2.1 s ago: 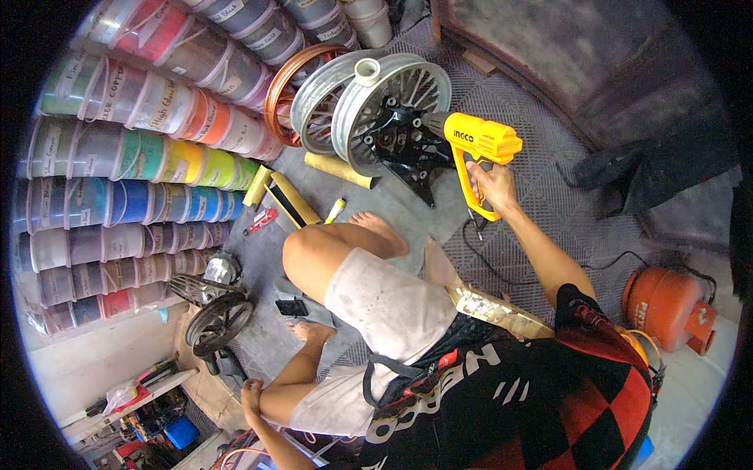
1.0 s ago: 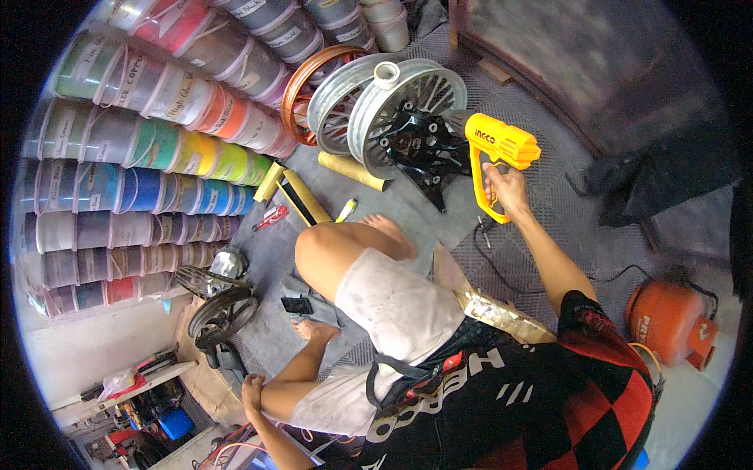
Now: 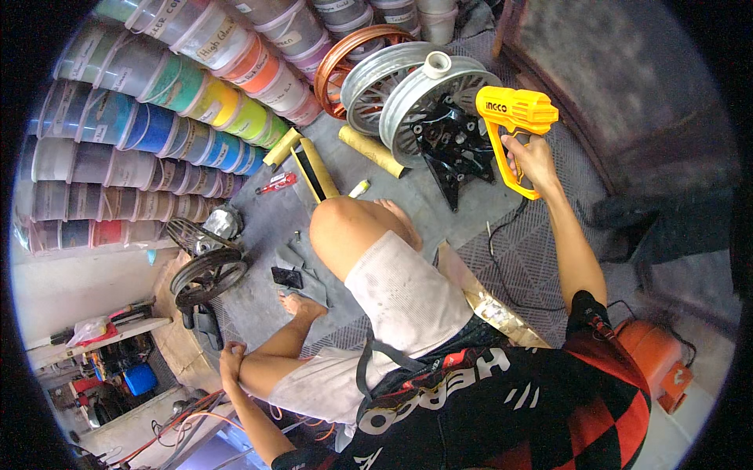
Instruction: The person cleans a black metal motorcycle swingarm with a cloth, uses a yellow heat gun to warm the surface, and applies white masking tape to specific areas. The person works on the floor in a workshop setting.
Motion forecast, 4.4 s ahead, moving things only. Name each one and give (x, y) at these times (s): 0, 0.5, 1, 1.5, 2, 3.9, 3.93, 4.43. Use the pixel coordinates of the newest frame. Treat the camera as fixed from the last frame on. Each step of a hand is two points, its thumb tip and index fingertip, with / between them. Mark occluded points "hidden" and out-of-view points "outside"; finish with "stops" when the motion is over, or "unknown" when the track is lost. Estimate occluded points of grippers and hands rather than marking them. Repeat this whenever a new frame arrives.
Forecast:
yellow heat gun: (509, 112) (503, 108) (506, 107) (470, 158) (471, 175) (477, 169) stops
right hand: (505, 137)/(510, 145) (502, 137)/(508, 145) (502, 135)/(509, 146) (473, 189)/(478, 175) (476, 201)/(479, 189) (476, 196)/(481, 185) stops

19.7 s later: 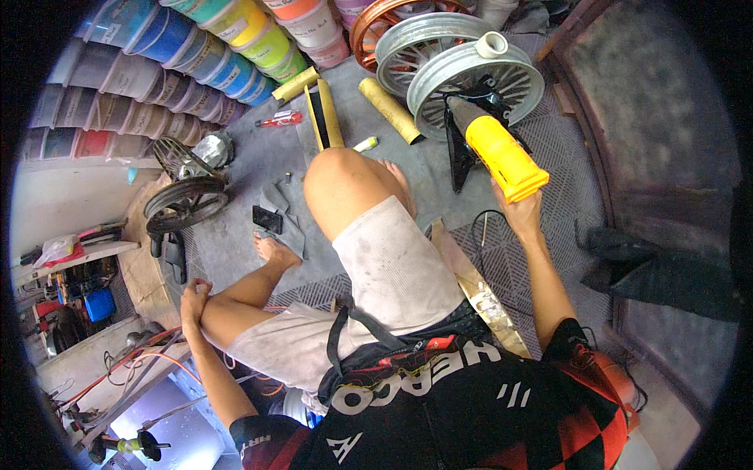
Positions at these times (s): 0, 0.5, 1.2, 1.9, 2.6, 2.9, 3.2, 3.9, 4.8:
yellow heat gun: (500, 153) (553, 122) (572, 131) (549, 153) (554, 161) (560, 174) (554, 182) (522, 213) (488, 231)
right hand: (496, 183)/(504, 172) (541, 149)/(544, 156) (560, 152)/(561, 158) (538, 171)/(536, 183) (537, 177)/(536, 186) (542, 194)/(544, 198) (544, 205)/(550, 199) (513, 238)/(519, 227) (486, 252)/(491, 243)

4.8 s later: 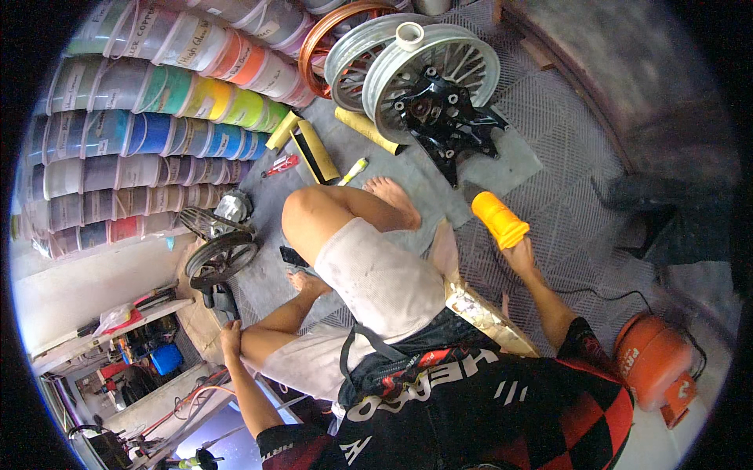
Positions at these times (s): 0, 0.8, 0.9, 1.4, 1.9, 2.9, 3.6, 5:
yellow heat gun: (497, 217) (526, 186) (529, 189) (532, 191) (543, 185) (495, 153) (482, 145) (488, 150)
right hand: (499, 240)/(503, 229) (517, 202)/(518, 212) (516, 203)/(518, 213) (520, 201)/(522, 211) (534, 200)/(531, 207) (488, 177)/(493, 182) (475, 171)/(481, 177) (484, 176)/(492, 167)

